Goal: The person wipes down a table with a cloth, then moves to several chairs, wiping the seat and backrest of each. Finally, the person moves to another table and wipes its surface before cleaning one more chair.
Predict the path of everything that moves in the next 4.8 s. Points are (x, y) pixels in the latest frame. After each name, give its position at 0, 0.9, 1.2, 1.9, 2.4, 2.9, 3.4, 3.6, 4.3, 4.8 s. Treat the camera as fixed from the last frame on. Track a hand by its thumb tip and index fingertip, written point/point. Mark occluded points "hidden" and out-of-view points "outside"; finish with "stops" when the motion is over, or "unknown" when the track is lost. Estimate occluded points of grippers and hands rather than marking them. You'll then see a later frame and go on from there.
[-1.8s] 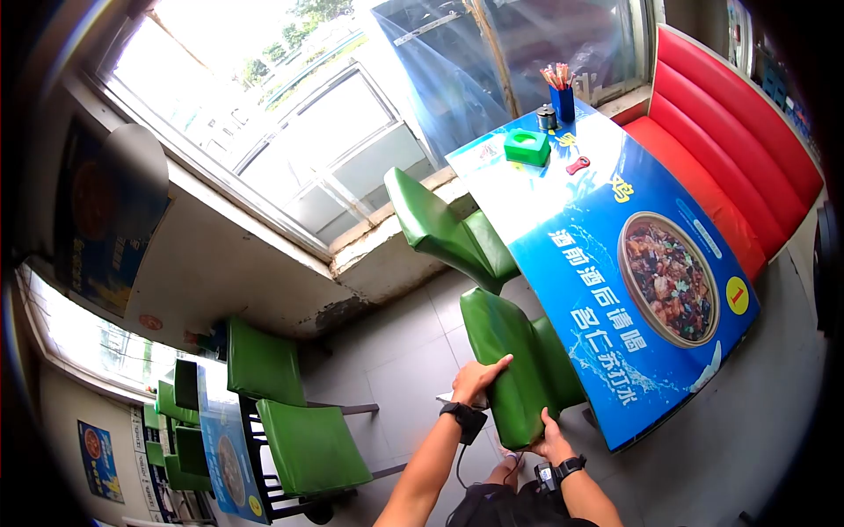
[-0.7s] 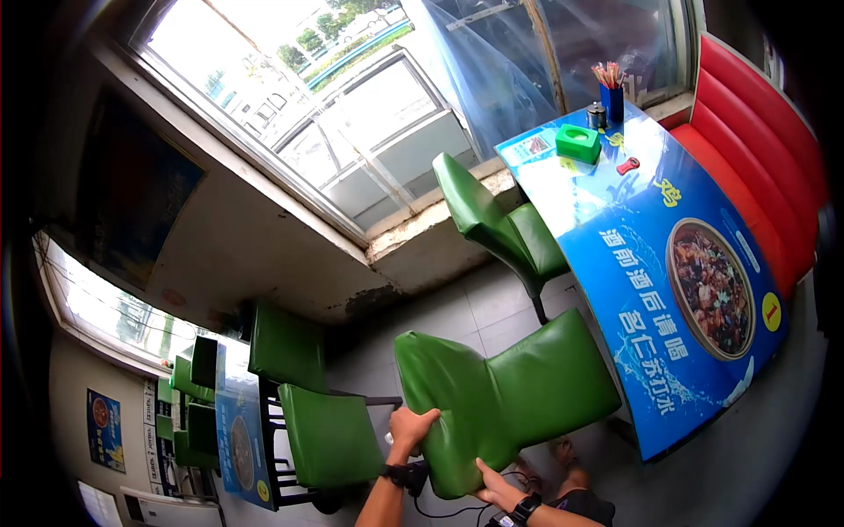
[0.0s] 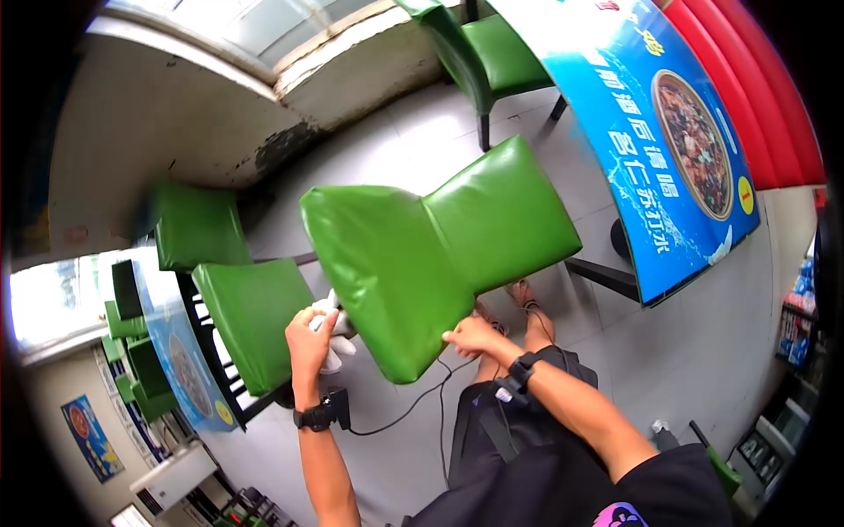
white cloth: (331, 329) (417, 355) (401, 233) (426, 256) (416, 217) (494, 240) (504, 183) (515, 215) (493, 189) (479, 204)
left hand: (336, 314)/(327, 318) (362, 371)/(379, 346) (381, 306)/(398, 266) (440, 279)/(436, 254) (435, 241)/(426, 214) (488, 273)/(479, 250) (507, 200)/(512, 178) (503, 230)/(517, 212) (501, 208)/(496, 194) (470, 229)/(469, 213)
right hand: (442, 330)/(454, 337) (466, 322)/(457, 320) (456, 257)/(423, 236) (445, 270)/(432, 248) (434, 220)/(420, 214) (513, 248)/(494, 240) (541, 189)/(524, 173) (534, 223)/(528, 206) (521, 200)/(504, 189) (488, 222)/(481, 208)

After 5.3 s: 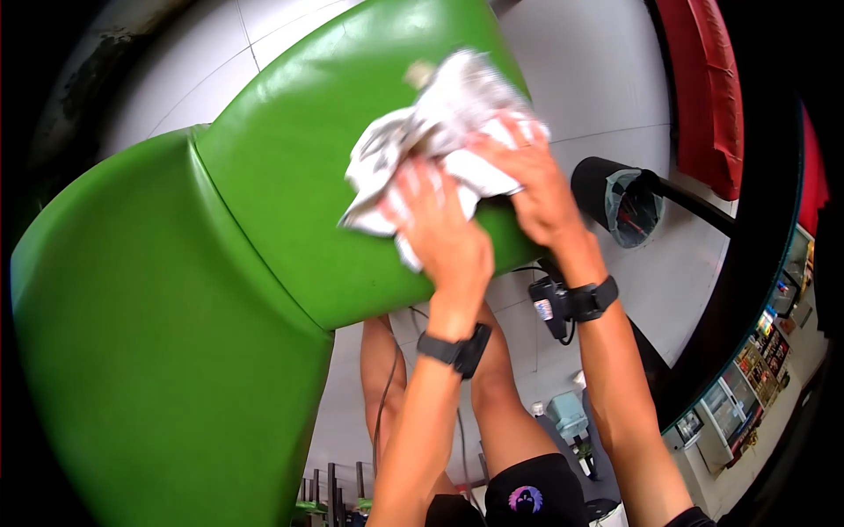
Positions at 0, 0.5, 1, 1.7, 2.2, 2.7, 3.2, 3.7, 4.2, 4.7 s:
white cloth: (442, 145) (331, 222) (514, 214) (442, 335) (390, 346) (396, 179) (240, 95) outside (351, 9) outside
left hand: (450, 215)/(440, 168) (327, 288)/(321, 259) (505, 264)/(517, 231) (372, 387)/(393, 357) (271, 363)/(297, 310) (335, 247)/(354, 172) (242, 143)/(226, 113) (380, 21)/outside (330, 52)/(321, 17) (365, 29)/outside
right hand: (510, 181)/(472, 151) (360, 279)/(340, 257) (537, 271)/(535, 239) (525, 339)/(493, 323) (538, 351)/(545, 334) (501, 202)/(477, 159) (276, 124)/(233, 92) (461, 17)/outside outside (494, 45)/outside

